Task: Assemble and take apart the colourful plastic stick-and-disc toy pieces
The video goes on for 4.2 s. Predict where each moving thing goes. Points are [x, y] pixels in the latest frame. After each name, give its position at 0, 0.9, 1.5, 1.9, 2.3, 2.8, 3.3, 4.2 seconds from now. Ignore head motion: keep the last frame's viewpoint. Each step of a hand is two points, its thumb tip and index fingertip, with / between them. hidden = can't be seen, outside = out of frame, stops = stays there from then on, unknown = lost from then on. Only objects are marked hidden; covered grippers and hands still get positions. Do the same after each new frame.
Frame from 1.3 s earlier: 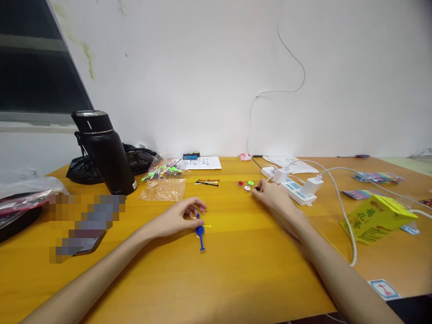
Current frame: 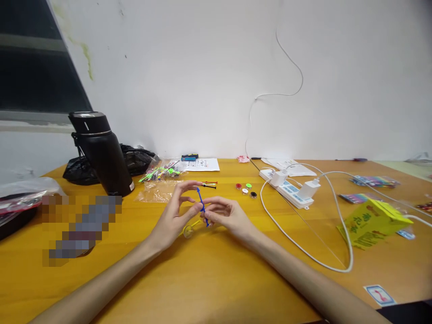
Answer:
blue plastic arrow stick: [203, 207] [207, 218] [214, 211] [212, 190] [208, 181] [206, 182] stops
blue plastic disc: [202, 207] [204, 214] [206, 206] [191, 191] [191, 196] [192, 197] [203, 197] hidden
left hand: [201, 204]/[200, 188] [205, 221]/[204, 225] [207, 213]/[211, 208] [195, 196]/[195, 192] [195, 198]/[196, 192] [195, 199]/[194, 192] [200, 206]/[202, 195] [201, 222]/[205, 222]
right hand: [205, 215]/[200, 204] [210, 221]/[211, 221] [213, 211]/[204, 212] [218, 194]/[215, 194] [207, 180]/[205, 179] [202, 191]/[197, 186] [204, 201]/[203, 195] [248, 174]/[246, 177]

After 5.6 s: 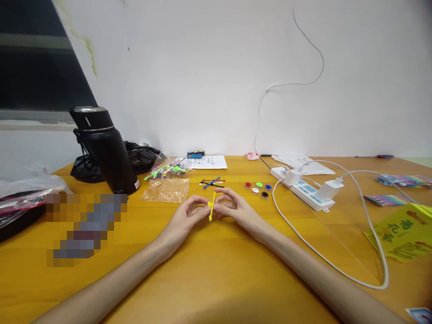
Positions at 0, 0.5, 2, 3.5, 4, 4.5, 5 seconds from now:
yellow plastic arrow stick: [212, 206] [208, 203] [213, 221] [208, 200] [211, 193] [214, 185] [219, 180]
yellow disc with clear base: [210, 205] [210, 207] [209, 219] [193, 202] [205, 216] [205, 220] [205, 223]
left hand: [211, 208]/[210, 205] [208, 204]/[212, 208] [215, 218]/[215, 223] [205, 199]/[200, 212] [215, 214]/[211, 223] [216, 220]/[212, 226] [216, 220]/[212, 228]
right hand: [216, 205]/[215, 192] [213, 210]/[209, 204] [215, 221]/[211, 218] [219, 202]/[215, 199] [226, 192]/[223, 191] [230, 186]/[227, 187] [236, 181]/[234, 185]

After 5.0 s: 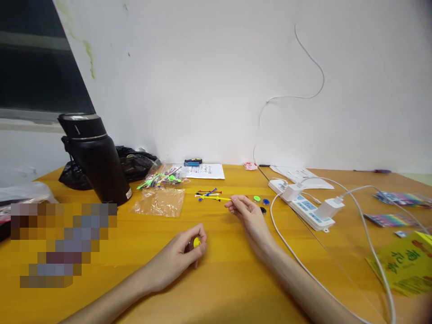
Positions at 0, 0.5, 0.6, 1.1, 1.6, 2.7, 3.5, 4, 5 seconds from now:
yellow disc with clear base: [196, 242] [197, 241] [197, 243] [199, 244] [197, 232] [203, 240] [244, 200] [244, 205] [245, 206]
left hand: [209, 243]/[204, 250] [211, 242]/[205, 249] [211, 243]/[205, 249] [211, 246]/[206, 251] [203, 237]/[203, 234] [207, 254]/[211, 231] [207, 248]/[205, 226] [202, 240]/[202, 225] [189, 230]/[187, 233]
right hand: [232, 197]/[229, 200] [230, 199]/[230, 198] [228, 201]/[229, 199] [220, 195]/[219, 194] [223, 196]/[219, 193] [203, 249]/[203, 239] [247, 203]/[242, 196] [246, 208]/[243, 204] [220, 227]/[223, 229]

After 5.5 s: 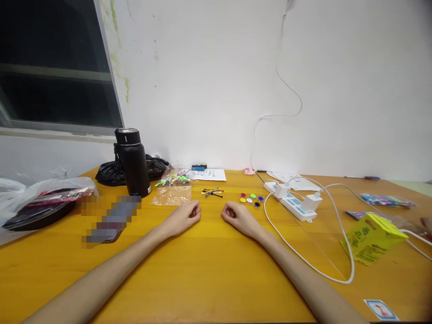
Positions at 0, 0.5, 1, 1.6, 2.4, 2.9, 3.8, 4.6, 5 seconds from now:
blue plastic arrow stick: [212, 193] [212, 193] [212, 193] [212, 193] [214, 192] [219, 205] [225, 194] [210, 210] [210, 212]
blue plastic disc: [261, 198] [261, 198] [261, 198] [219, 211] [208, 232] [208, 232] [208, 212] [214, 210] [213, 209]
left hand: [199, 214]/[198, 215] [199, 213]/[197, 215] [199, 214]/[197, 215] [199, 215]/[198, 216] [209, 196]/[209, 198] [208, 208]/[206, 211] [213, 216]/[211, 208] [216, 216]/[218, 207] [214, 215]/[217, 208]
right hand: [223, 214]/[225, 216] [254, 191]/[252, 192] [259, 197]/[258, 197] [221, 215]/[217, 209] [220, 211]/[215, 213] [222, 206]/[222, 209] [228, 196]/[225, 205] [217, 216]/[215, 218] [218, 216]/[214, 218]

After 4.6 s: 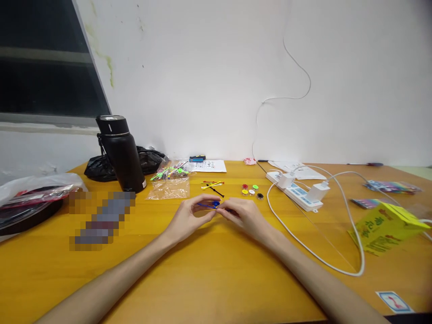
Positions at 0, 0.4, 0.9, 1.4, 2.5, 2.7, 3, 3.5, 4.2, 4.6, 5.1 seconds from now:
blue plastic arrow stick: [211, 205] [211, 206] [211, 207] [207, 206] [206, 201] [205, 193] [209, 198] [209, 194] [157, 205] [153, 208] [153, 208]
blue plastic disc: [215, 204] [214, 204] [214, 206] [210, 205] [207, 200] [205, 193] [208, 198] [210, 192] hidden hidden [154, 209]
left hand: [217, 212]/[220, 201] [216, 210]/[218, 202] [215, 210]/[218, 205] [212, 209]/[215, 204] [210, 202]/[201, 194] [206, 195]/[199, 192] [208, 198]/[205, 196] [208, 191]/[209, 191] [158, 210]/[157, 207] [171, 192]/[167, 196] [207, 214]/[207, 218]
right hand: [219, 211]/[217, 213] [220, 211]/[216, 212] [219, 213]/[217, 214] [218, 212]/[218, 214] [216, 214]/[217, 221] [219, 209]/[216, 214] [215, 210]/[213, 220] [217, 210]/[213, 217] [217, 215]/[214, 220] [248, 190]/[247, 191] [255, 192]/[256, 192]

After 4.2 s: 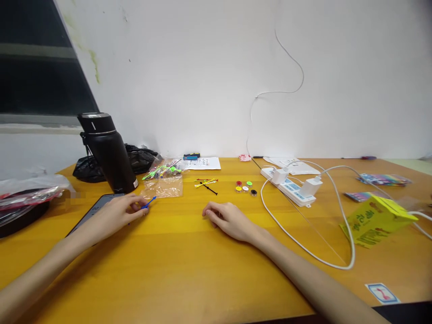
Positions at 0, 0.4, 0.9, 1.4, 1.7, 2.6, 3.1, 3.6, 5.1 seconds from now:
black plastic disc: [254, 192] [253, 191] [251, 190] [198, 214] [198, 210] [195, 202] [196, 201] [197, 202] [190, 207]
black plastic arrow stick: [209, 188] [209, 188] [209, 188] [209, 188] [208, 188] [206, 194] [205, 199] [199, 204] [190, 210]
left hand: [147, 211]/[148, 207] [159, 192]/[156, 196] [197, 213]/[198, 216] [200, 220]/[204, 212] [199, 214]/[200, 208] [197, 204]/[197, 199] [198, 205]/[198, 198] [198, 209]/[198, 200] [193, 210]/[192, 205]
right hand: [207, 213]/[205, 218] [240, 186]/[240, 188] [248, 189]/[248, 189] [202, 217]/[201, 214] [216, 202]/[210, 197] [210, 196]/[212, 201] [204, 208]/[206, 208] [200, 214]/[203, 215] [198, 218]/[197, 223]

